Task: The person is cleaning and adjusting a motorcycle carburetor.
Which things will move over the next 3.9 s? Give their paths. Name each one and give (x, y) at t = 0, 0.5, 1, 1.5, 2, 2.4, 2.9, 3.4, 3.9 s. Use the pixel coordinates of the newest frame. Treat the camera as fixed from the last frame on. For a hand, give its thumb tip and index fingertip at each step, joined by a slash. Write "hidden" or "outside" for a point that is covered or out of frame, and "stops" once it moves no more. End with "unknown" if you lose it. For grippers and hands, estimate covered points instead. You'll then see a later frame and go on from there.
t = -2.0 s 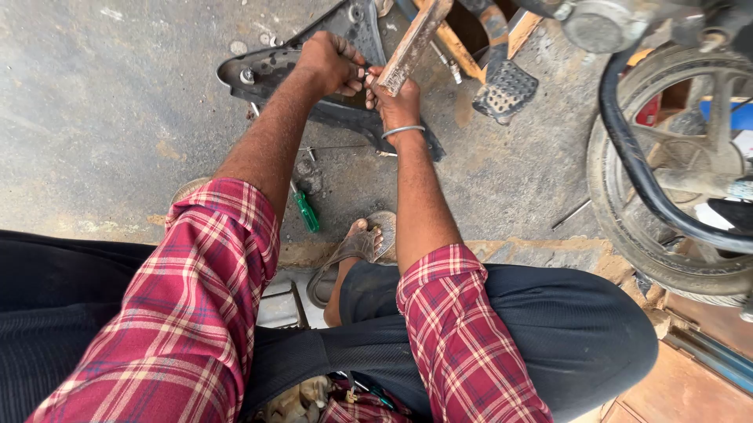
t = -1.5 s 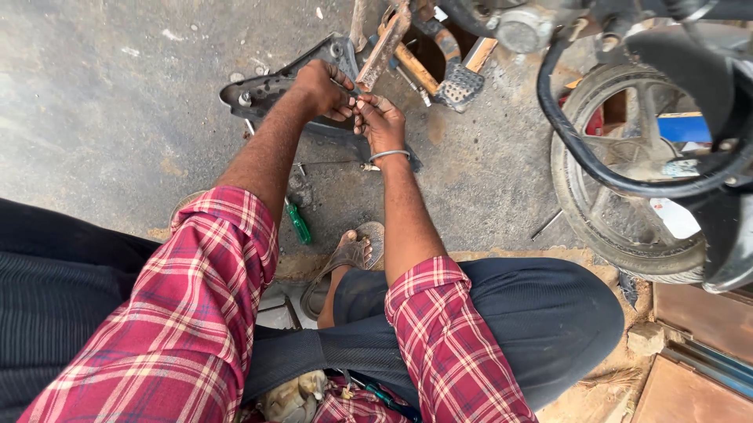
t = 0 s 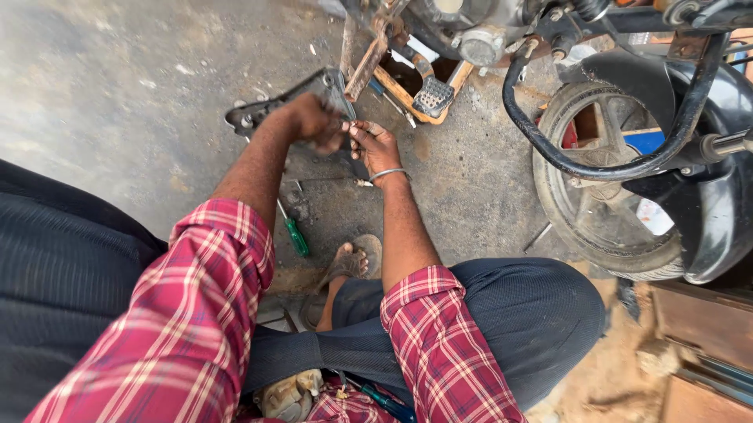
metal carburetor with wires: (288, 396) (288, 396) (307, 350) (299, 338) (282, 326) (319, 222) (284, 198) (302, 199) (294, 194)
small adjustment screw: (347, 126) (333, 102) (322, 157) (391, 212) (430, 199) (441, 182) (433, 183) (433, 186) (400, 233)
left hand: (344, 128)/(343, 125) (341, 294)/(368, 257) (302, 368)/(319, 323) (299, 366)/(296, 312) (293, 375)/(271, 308) (318, 256)/(315, 167) (238, 177)/(303, 147) (301, 246)/(312, 151) (286, 202)/(290, 143)
right hand: (353, 129)/(352, 126) (337, 105)/(339, 105) (325, 161)/(322, 155) (403, 221)/(394, 206) (441, 211)/(438, 193) (455, 192)/(448, 177) (456, 193)/(446, 181) (454, 195)/(446, 182) (413, 246)/(412, 228)

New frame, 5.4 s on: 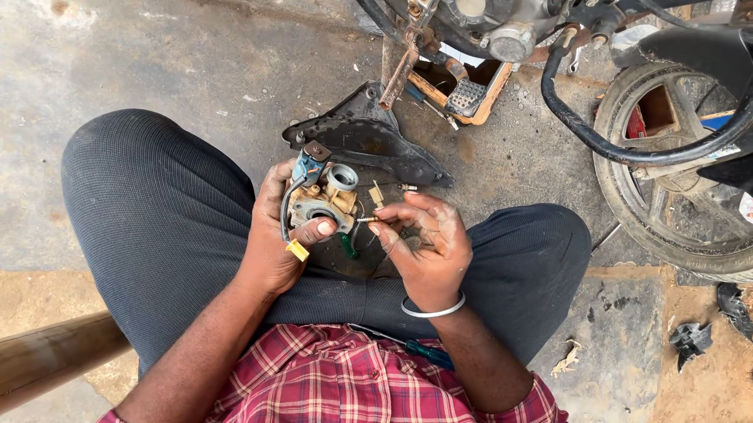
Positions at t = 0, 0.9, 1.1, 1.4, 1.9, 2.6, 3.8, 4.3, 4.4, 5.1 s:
metal carburetor with wires: (322, 200) (324, 199) (323, 199) (325, 200) (325, 201) (325, 199) (307, 193) (300, 191) (302, 192) (307, 193)
small adjustment screw: (366, 220) (360, 214) (356, 214) (358, 216) (357, 218) (352, 213) hidden hidden hidden (332, 198)
left hand: (333, 224)/(312, 166) (329, 211)/(317, 162) (328, 211)/(317, 163) (330, 210)/(322, 168) (329, 208)/(324, 170) (325, 199)/(331, 170) (286, 199)/(307, 160) (285, 187)/(313, 163) (289, 187)/(310, 162) (297, 189)/(308, 160)
right hand: (380, 230)/(408, 196) (371, 224)/(386, 194) (368, 218)/(380, 184) (364, 221)/(367, 188) (362, 224)/(357, 185) (360, 222)/(345, 185) (359, 223)/(367, 213) (354, 219)/(355, 198) (348, 218)/(350, 195) (348, 214)/(339, 196)

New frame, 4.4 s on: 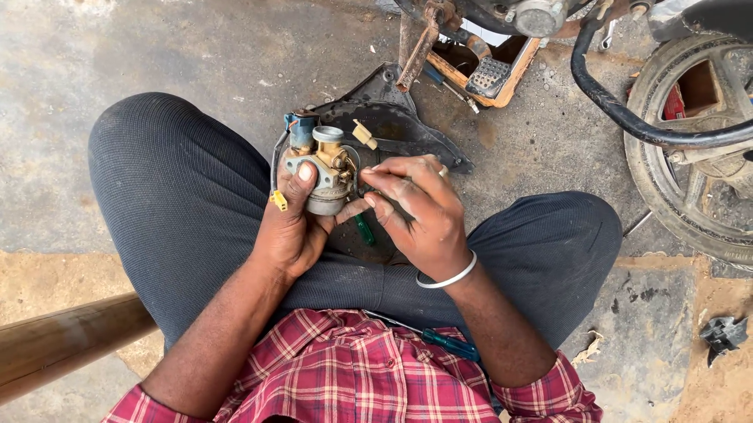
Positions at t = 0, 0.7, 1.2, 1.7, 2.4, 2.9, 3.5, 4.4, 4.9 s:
metal carburetor with wires: (319, 172) (324, 173) (322, 171) (322, 171) (336, 178) (337, 177) (341, 178) (336, 240) (352, 264)
small adjustment screw: hidden (350, 178) (348, 177) (347, 177) (364, 188) (367, 188) (373, 190) hidden hidden
left hand: (306, 165)/(327, 141) (314, 168)/(325, 139) (313, 168)/(326, 143) (314, 167)/(326, 142) (335, 177)/(329, 144) (336, 178)/(333, 144) (343, 182)/(331, 141) (352, 282)/(333, 236) (345, 304)/(364, 276)
right hand: (366, 197)/(368, 173) (366, 194)/(357, 175) (364, 192)/(356, 174) (360, 195)/(356, 176) (370, 195)/(378, 185) (378, 198)/(378, 184) (377, 209)/(383, 186) (380, 241)/(369, 234) (378, 251)/(357, 237)

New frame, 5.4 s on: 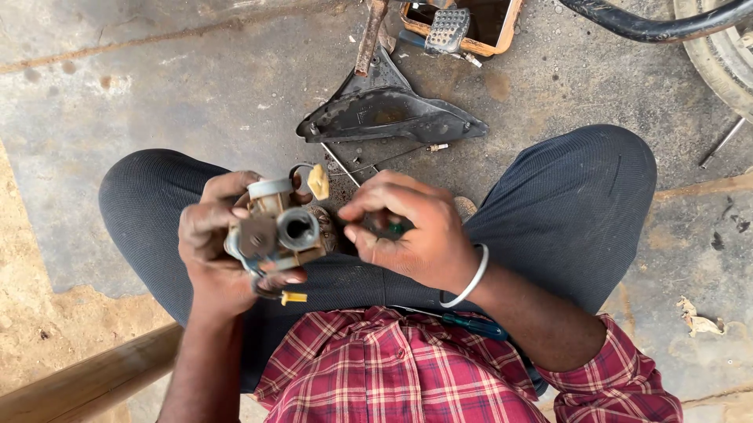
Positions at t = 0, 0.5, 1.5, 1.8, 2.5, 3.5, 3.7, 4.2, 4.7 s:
metal carburetor with wires: (277, 228) (281, 217) (295, 202) (297, 196) (312, 216) (317, 216) (294, 225) (315, 224) (287, 211)
teal-handled flat screwdriver: (451, 318) (451, 318) (452, 312) (469, 305) (507, 219) (392, 174) (455, 79) (371, 174) (423, 164)
left hand: (295, 285)/(250, 222) (292, 271)/(242, 197) (260, 206)/(306, 175) (270, 194)/(305, 172) (292, 208)/(321, 192) (275, 207)/(330, 202) (251, 219)/(308, 203) (266, 222)/(329, 199) (241, 215)/(297, 178)
right hand: (351, 242)/(347, 216) (336, 248)/(338, 229) (484, 348)/(472, 311) (498, 327)/(490, 290) (535, 231)/(549, 207) (399, 129)/(401, 140) (489, 61)/(490, 77) (363, 192)/(350, 193) (395, 177)/(392, 176)

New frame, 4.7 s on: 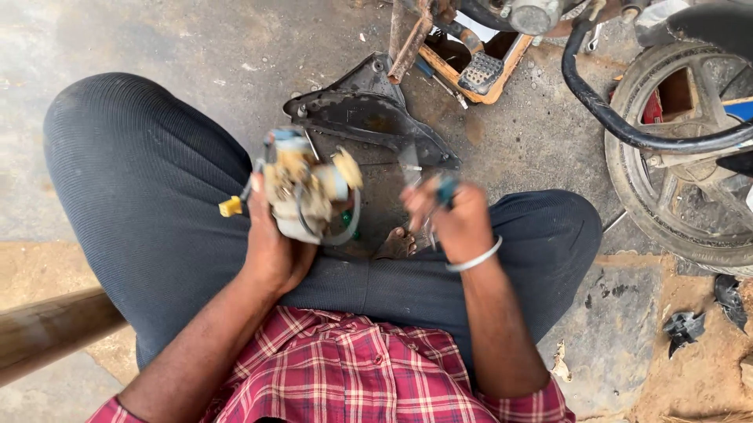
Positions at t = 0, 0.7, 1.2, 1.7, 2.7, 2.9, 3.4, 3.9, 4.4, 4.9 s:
metal carburetor with wires: (301, 188) (223, 148) (164, 128) (195, 127) (253, 139) (261, 140) (309, 181) (327, 189) stops
teal-handled flat screwdriver: (438, 188) (351, 244) (359, 232) (361, 243) (348, 229) (362, 232) (516, 255) (476, 244) (465, 244) (463, 243)
left hand: (255, 175)/(319, 158) (164, 163)/(261, 148) (99, 166)/(221, 153) (119, 153)/(237, 127) (192, 143)/(273, 143) (203, 143)/(284, 145) (280, 181)/(309, 138) (316, 179)/(335, 166) stops
right hand: (415, 191)/(409, 189) (339, 259)/(337, 255) (349, 256)/(343, 240) (350, 270)/(343, 255) (342, 245)/(349, 213) (363, 248)/(366, 219) (573, 273)/(590, 258) (546, 272)/(549, 251) (527, 266)/(537, 246) (526, 269)/(538, 250)

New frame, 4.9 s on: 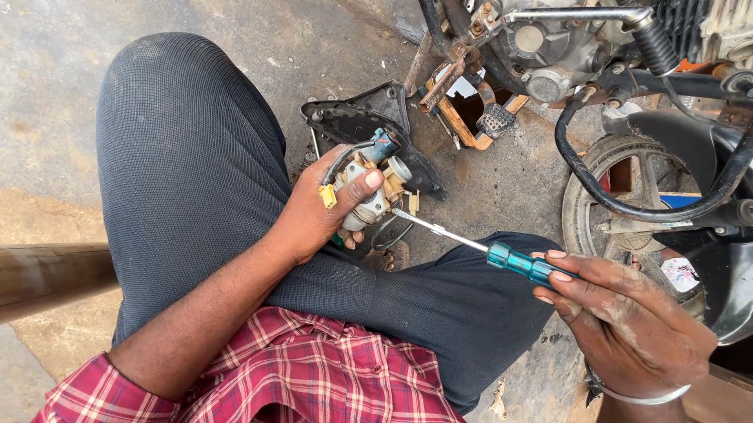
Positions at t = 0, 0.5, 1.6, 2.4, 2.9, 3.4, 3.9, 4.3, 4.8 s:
metal carburetor with wires: (372, 188) (376, 198) (381, 206) (381, 209) (382, 208) (383, 209) (382, 214) (384, 218) (384, 222)
teal-handled flat screwdriver: (498, 255) (504, 230) (488, 231) (506, 254) (508, 251) (505, 252) (497, 251) (498, 240) (483, 224)
left hand: (376, 176)/(378, 169) (377, 177)/(384, 180) (383, 182)/(391, 198) (381, 185)/(394, 202) (382, 184)/(393, 205) (383, 184)/(392, 207) (384, 189)/(392, 207) (386, 187)/(397, 214) (387, 190)/(397, 219)
right hand: (550, 285)/(567, 269) (582, 255)/(601, 218) (623, 264)/(622, 242) (596, 294)/(581, 264) (598, 301)/(582, 273) (592, 304)/(576, 285) (557, 285)/(582, 239) (585, 271)/(603, 226) (478, 244)/(489, 195)

